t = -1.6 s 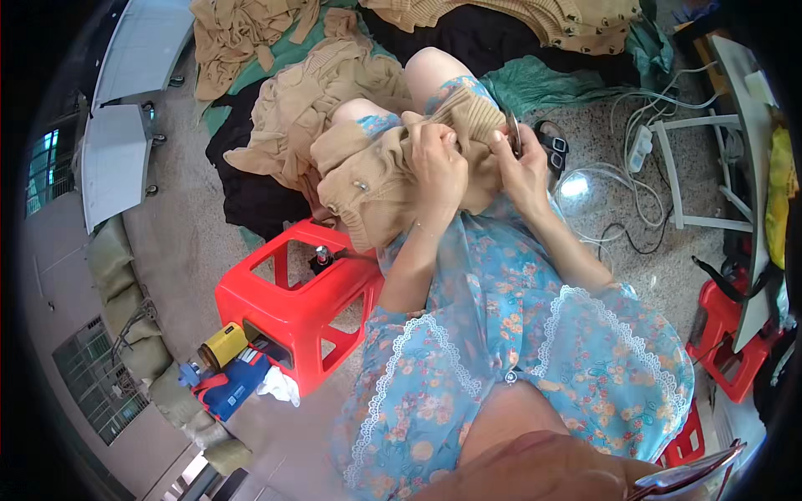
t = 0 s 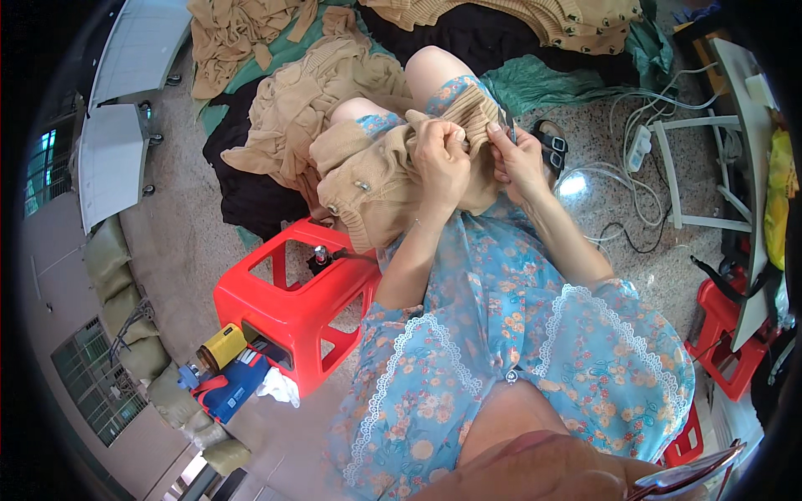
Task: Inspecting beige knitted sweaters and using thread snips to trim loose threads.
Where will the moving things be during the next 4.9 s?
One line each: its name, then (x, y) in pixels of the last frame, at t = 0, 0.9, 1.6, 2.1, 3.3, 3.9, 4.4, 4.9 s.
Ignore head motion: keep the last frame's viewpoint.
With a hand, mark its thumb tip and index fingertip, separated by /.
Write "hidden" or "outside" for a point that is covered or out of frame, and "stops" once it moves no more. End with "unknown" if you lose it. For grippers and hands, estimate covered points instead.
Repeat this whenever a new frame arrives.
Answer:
beige knitted cardigan with buttons: (399, 173) (397, 170) (398, 171) (402, 166) (445, 139) (452, 128) outside hidden
metal thread snips: (510, 132) (478, 150) (476, 149) (572, 110) hidden hidden hidden hidden
left hand: (459, 132)/(455, 134) (459, 130)/(457, 128) (464, 130)/(460, 133) (359, 185)/(355, 184) (416, 206)/(378, 178) (412, 209)/(402, 198) unknown
right hand: (492, 124)/(493, 141) (486, 138)/(476, 170) (481, 137)/(477, 166) (555, 101)/(536, 109) unknown

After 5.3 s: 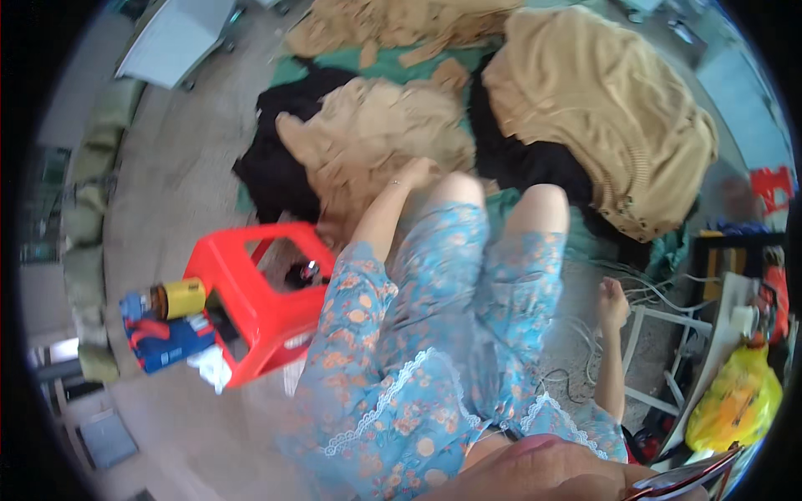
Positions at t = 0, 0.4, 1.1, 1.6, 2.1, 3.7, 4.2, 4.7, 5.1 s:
beige knitted cardigan with buttons: (370, 169) (366, 201) (366, 161) (316, 173) (529, 308) (454, 244) (412, 186) (444, 300) (459, 294)
metal thread snips: hidden hidden (582, 216) hidden hidden hidden hidden hidden (621, 290)
left hand: (439, 180)/(436, 170) (387, 234)/(380, 229) (315, 145)/(317, 149) unknown
right hand: (603, 284)/(606, 280) (587, 255)/(583, 253) (587, 211)/(586, 205) (300, 170)/(320, 101) (717, 193)/(732, 165) (206, 94)/(229, 77) unknown

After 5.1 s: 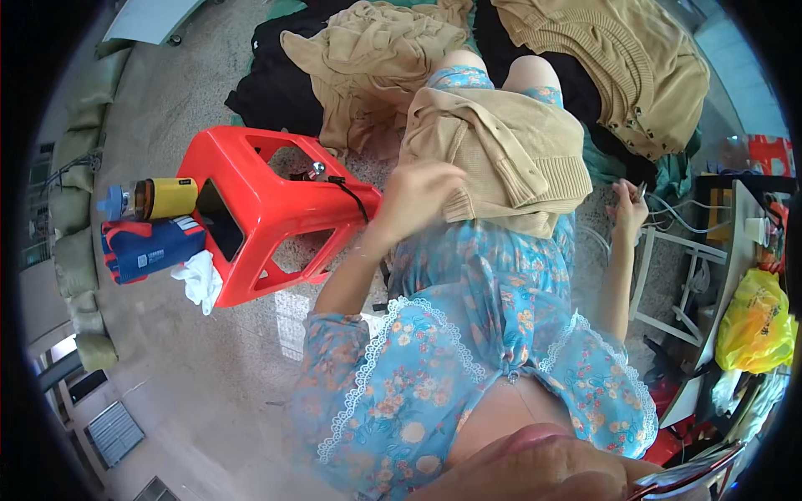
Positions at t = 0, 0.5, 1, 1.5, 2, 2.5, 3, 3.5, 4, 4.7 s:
beige knitted cardigan with buttons: (499, 153) (499, 153) (499, 153) (476, 156) (508, 159) (493, 156) (491, 156) (494, 157) (497, 153) (508, 150)
metal thread snips: (638, 194) (536, 172) (551, 167) (568, 162) (658, 138) hidden hidden hidden (441, 147) (471, 137)
left hand: (465, 186)/(467, 177) outside/(719, 449) outside/(659, 394) (384, 124)/(380, 113) (391, 142)/(394, 129) (369, 145)/(370, 135) (364, 139)/(363, 136) (395, 159)/(390, 144) (401, 176)/(383, 162) (432, 168)/(420, 158)
right hand: (621, 181)/(620, 178) (521, 163)/(526, 161) (515, 158)/(522, 154) (561, 162)/(562, 149) (648, 127)/(655, 123) (629, 157)/(632, 147) (736, 378)/(736, 358) (733, 337)/(730, 310) (416, 162)/(421, 169) (446, 137)/(450, 152)

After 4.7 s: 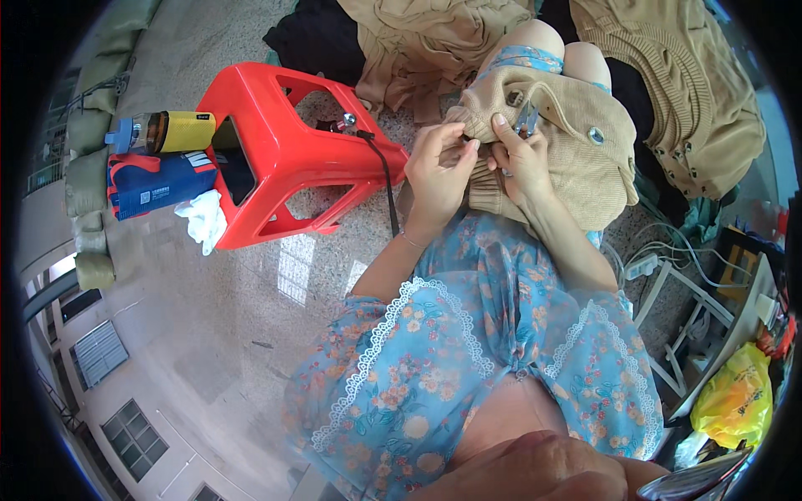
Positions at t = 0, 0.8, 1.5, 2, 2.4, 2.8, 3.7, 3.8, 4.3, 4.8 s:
metal thread snips: (524, 124) (520, 121) (464, 149) (456, 145) (466, 141) (527, 137) (527, 133) (524, 131) (517, 131) (472, 136)
left hand: (475, 145)/(465, 132) (456, 134)/(456, 131) (447, 133)/(446, 132) (442, 141)/(442, 137) (441, 140)/(440, 136) (416, 108)/(409, 99) (476, 125)/(470, 107) (474, 125)/(470, 109) (461, 119)/(462, 118) (454, 123)/(454, 120)
right hand: (498, 117)/(498, 134) (491, 117)/(494, 133) (474, 148)/(466, 176) (463, 148)/(461, 171) (473, 139)/(463, 172) (522, 136)/(499, 158) (511, 125)/(494, 127) (509, 125)/(493, 127) (500, 126)/(486, 128) (480, 136)/(470, 164)

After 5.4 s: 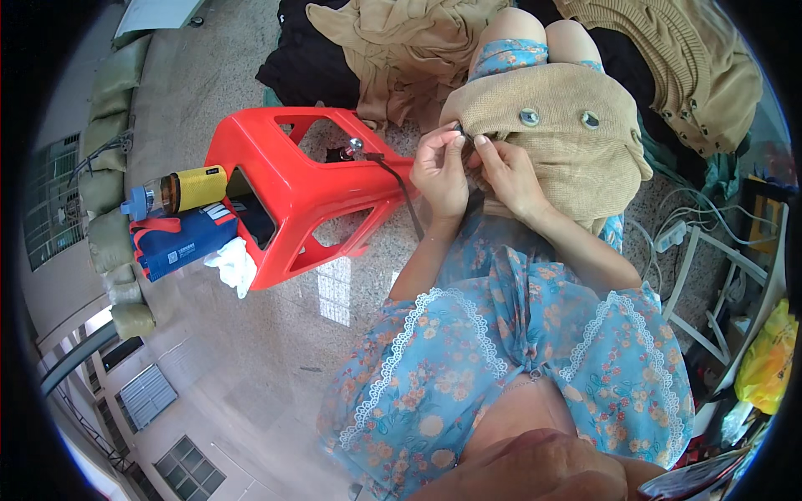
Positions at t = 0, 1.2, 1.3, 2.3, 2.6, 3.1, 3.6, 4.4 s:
metal thread snips: (474, 140) (527, 127) (525, 127) (477, 146) (475, 143) (512, 153) (599, 154) (550, 133)
left hand: (456, 137)/(454, 133) (476, 138)/(472, 132) (475, 137)/(472, 131) (461, 134)/(458, 134) (462, 139)/(459, 138) (388, 125)/(397, 130) (546, 130)/(533, 109) (507, 131)/(507, 122)
right hand: (479, 140)/(473, 166) (498, 121)/(506, 143) (497, 122)/(505, 143) (491, 143)/(482, 177) (485, 139)/(479, 174) (524, 137)/(500, 168) (632, 144)/(582, 140) (561, 119)/(530, 141)

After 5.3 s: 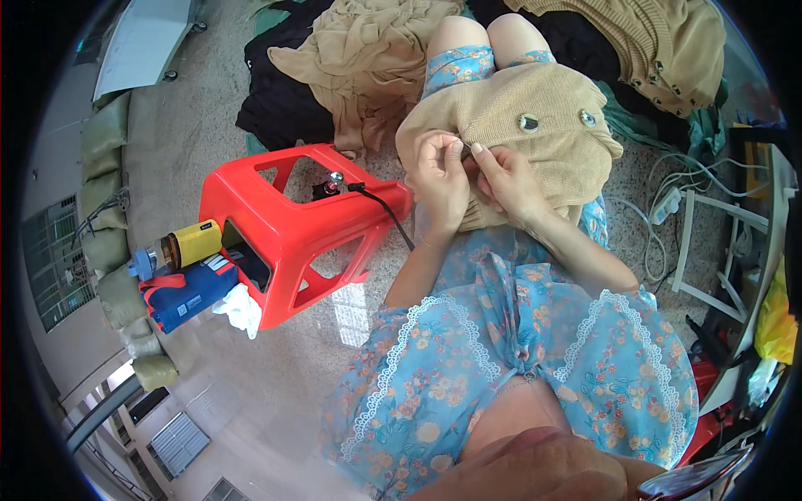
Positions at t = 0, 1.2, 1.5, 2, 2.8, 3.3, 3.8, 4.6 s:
beige knitted cardigan with buttons: (511, 135) (528, 139) (526, 140) (521, 131) (525, 139) (511, 146) (514, 145) (508, 147)
metal thread snips: (467, 148) (554, 141) (548, 134) (509, 142) (556, 155) (556, 140) (540, 133) (528, 119)
left hand: (453, 142)/(453, 141) (519, 140)/(512, 126) (501, 128)/(499, 124) (488, 123)/(487, 124) (473, 120)/(467, 113) (432, 143)/(424, 110) (504, 141)/(495, 125) (483, 136)/(481, 135)
right hand: (476, 146)/(469, 173) (567, 121)/(537, 134) (559, 125)/(531, 137) (518, 139)/(504, 166) (565, 141)/(535, 155) (570, 120)/(538, 126) (553, 106)/(525, 105) (541, 117)/(519, 106)

